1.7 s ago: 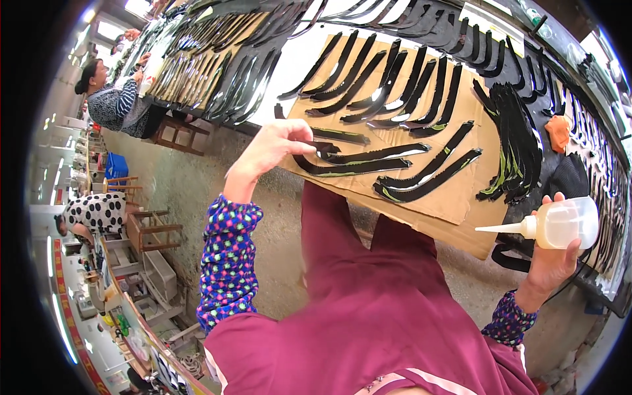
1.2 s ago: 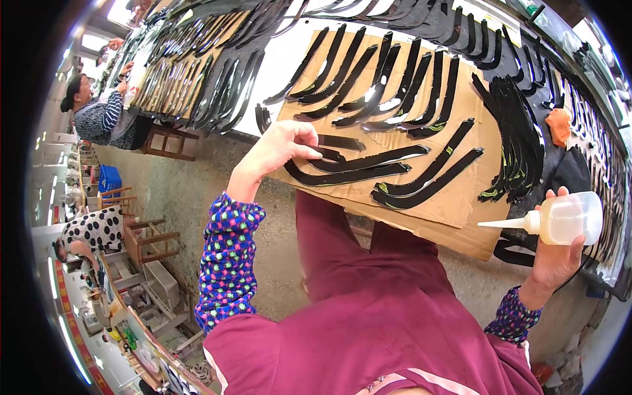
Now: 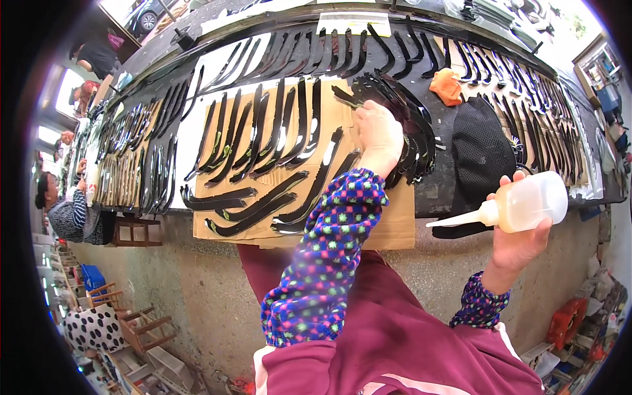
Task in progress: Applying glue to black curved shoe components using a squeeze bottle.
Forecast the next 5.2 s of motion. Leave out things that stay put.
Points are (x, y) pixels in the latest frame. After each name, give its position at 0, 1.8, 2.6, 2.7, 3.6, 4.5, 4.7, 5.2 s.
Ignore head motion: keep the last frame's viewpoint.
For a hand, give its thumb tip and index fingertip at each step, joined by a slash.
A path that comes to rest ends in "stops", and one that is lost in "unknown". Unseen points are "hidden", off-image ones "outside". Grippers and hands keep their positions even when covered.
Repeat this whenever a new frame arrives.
translucent glue squeeze bottle: (523, 202) (463, 208) (458, 214) (471, 208) (464, 206) (468, 208) (468, 207) (462, 210)
left hand: (385, 118)/(372, 110) (326, 267)/(333, 265) unknown
right hand: (550, 224)/(530, 171) (497, 242)/(460, 151) (512, 275)/(459, 161) (510, 247)/(470, 149) (499, 245)/(461, 146) (500, 246)/(467, 150) (502, 242)/(468, 151) (494, 242)/(459, 158)

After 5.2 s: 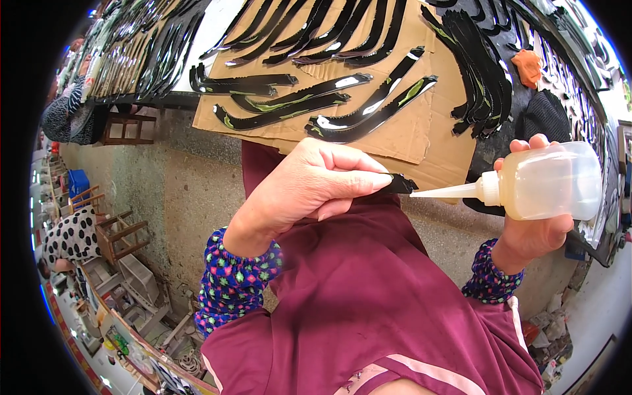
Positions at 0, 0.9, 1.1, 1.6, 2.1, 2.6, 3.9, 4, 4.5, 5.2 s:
translucent glue squeeze bottle: (541, 183) (575, 206) (573, 209) (571, 203) (570, 194) (568, 205) (567, 175) (569, 174) (521, 149) (516, 160)
black curved strip: (397, 185) (369, 143) (373, 139) (384, 127) stops
left hand: (380, 184)/(384, 180) (443, 123)/(426, 121) (435, 121)/(422, 116) (410, 118)/(416, 98) (398, 131)/(414, 106) (481, 100)/(469, 64) (438, 182)/(445, 179) (438, 182)/(445, 179) (462, 167)/(468, 153) (273, 169)/(271, 155)
right hand: (570, 226)/(545, 133) (589, 239)/(584, 176) (586, 241)/(577, 179) (581, 229)/(573, 176) (579, 218)/(568, 171) (578, 230)/(571, 186) (577, 196)/(568, 162) (578, 195)/(570, 162) (527, 158)/(502, 125) (516, 180)/(490, 145)

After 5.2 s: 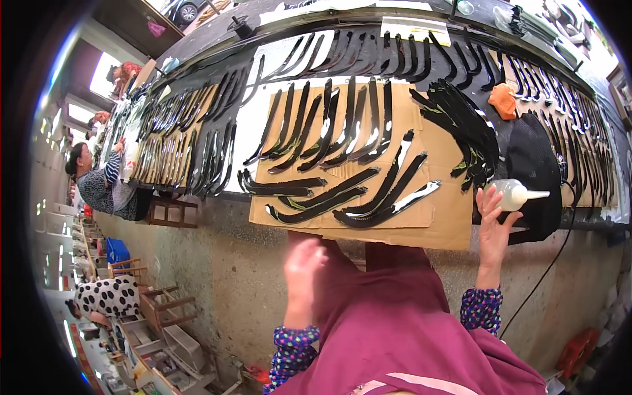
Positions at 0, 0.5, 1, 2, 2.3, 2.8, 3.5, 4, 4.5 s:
cardboard sheet holding glued strips: (341, 158) (342, 158) (344, 158) (339, 173) (336, 177) (333, 180) stops
black curved strip: (267, 126) (267, 126) (267, 126) (267, 126) (267, 126) (267, 126) (248, 164) (242, 169) (244, 154)
left hand: (319, 252)/(315, 241) (277, 224)/(274, 219) (277, 224)/(273, 214) (261, 237)/(261, 226) (259, 248)/(260, 238) (255, 248)/(257, 234) (268, 250)/(269, 234) stops
right hand: (519, 209)/(488, 189) (446, 219)/(446, 209) (426, 211)/(420, 198) (420, 241)/(420, 211) (418, 244)/(418, 212) (439, 220)/(433, 213) (251, 175)/(242, 173) (243, 163)/(240, 161) (255, 146)/(248, 146)

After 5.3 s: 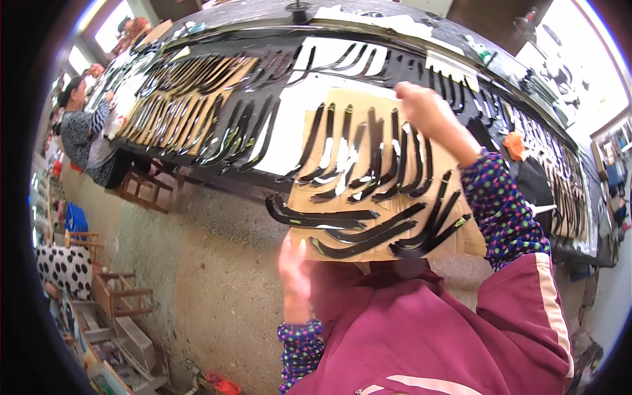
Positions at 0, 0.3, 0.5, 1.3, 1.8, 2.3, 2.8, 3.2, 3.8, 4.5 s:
cardboard sheet holding glued strips: (373, 188) (382, 186) (382, 186) (388, 183) (361, 92) (293, 7) outside (249, 9) (265, 21) (269, 13)
left hand: (304, 240)/(301, 223) (302, 240)/(300, 223) (304, 240)/(301, 223) (293, 241)/(286, 221) (246, 132)/(248, 119) (194, 39)/(200, 36) (183, 15)/(190, 13) (195, 21)/(200, 21) (213, 30)/(216, 30) (210, 32)/(212, 40)
right hand: (412, 100)/(408, 98) (455, 142)/(455, 138) (447, 146)/(453, 147) (451, 137)/(458, 142) (442, 68)/(443, 71) outside outside outside (315, 9)/(315, 11) outside/(334, 0)

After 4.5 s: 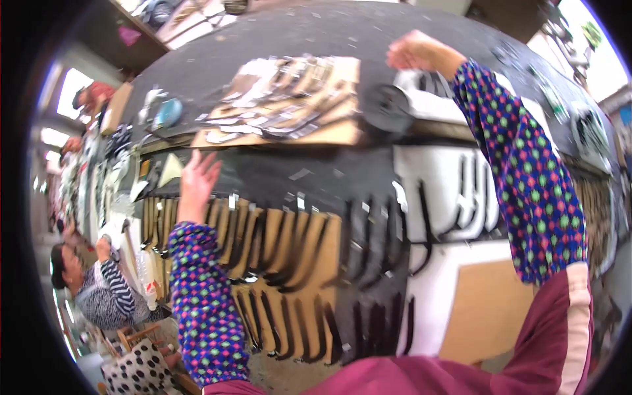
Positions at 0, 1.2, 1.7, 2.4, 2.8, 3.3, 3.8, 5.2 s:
translucent glue squeeze bottle: (567, 309) (567, 309) (567, 309) (567, 328) (592, 332) (586, 337) (581, 343) (594, 324)
orange cloth: (574, 239) (574, 239) (574, 239) (568, 237) (579, 266) (565, 316) (560, 325) (568, 286)
left hand: (194, 154)/(201, 154) (512, 302)/(515, 292) (529, 321)/(534, 316) (569, 233)/(573, 221) (576, 268)/(582, 254) (563, 316)/(570, 300) (563, 325)/(567, 309) (576, 279)/(572, 278)
right hand: (388, 48)/(388, 50) (554, 286)/(555, 283) (546, 315)/(541, 312) (566, 325)/(566, 311) (585, 341)/(592, 318) (581, 341)/(588, 316) (575, 346)/(584, 324) (593, 332)/(596, 314)

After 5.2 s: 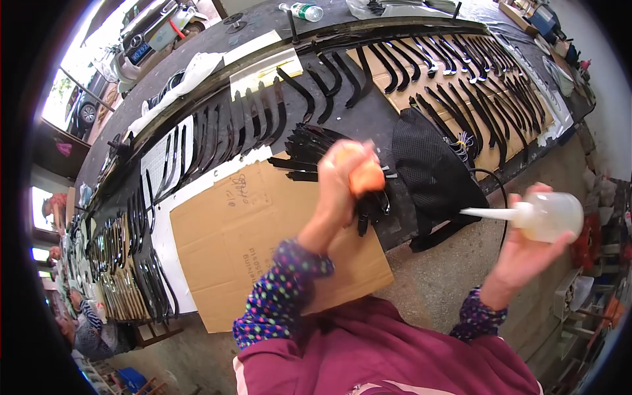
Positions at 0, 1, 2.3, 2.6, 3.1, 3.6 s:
translucent glue squeeze bottle: (543, 217) (514, 235) (515, 223) (511, 228) (394, 246) (390, 229)
orange cloth: (361, 172) (381, 116) stops
pile of black curved strips: (321, 153) (354, 175) (366, 225) (350, 222) stops
black curved strip: hidden hidden hidden hidden (352, 211) (257, 256)
left hand: (381, 148)/(377, 154) (339, 178)/(354, 149) (366, 215)/(374, 198) (348, 192)/(330, 191) (341, 189)/(331, 191) (239, 240)/(240, 227)
right hand: (567, 236)/(554, 193) (549, 255)/(531, 199) (548, 235)/(529, 185) (546, 244)/(529, 184) (431, 214)/(387, 213) (418, 197)/(383, 205)

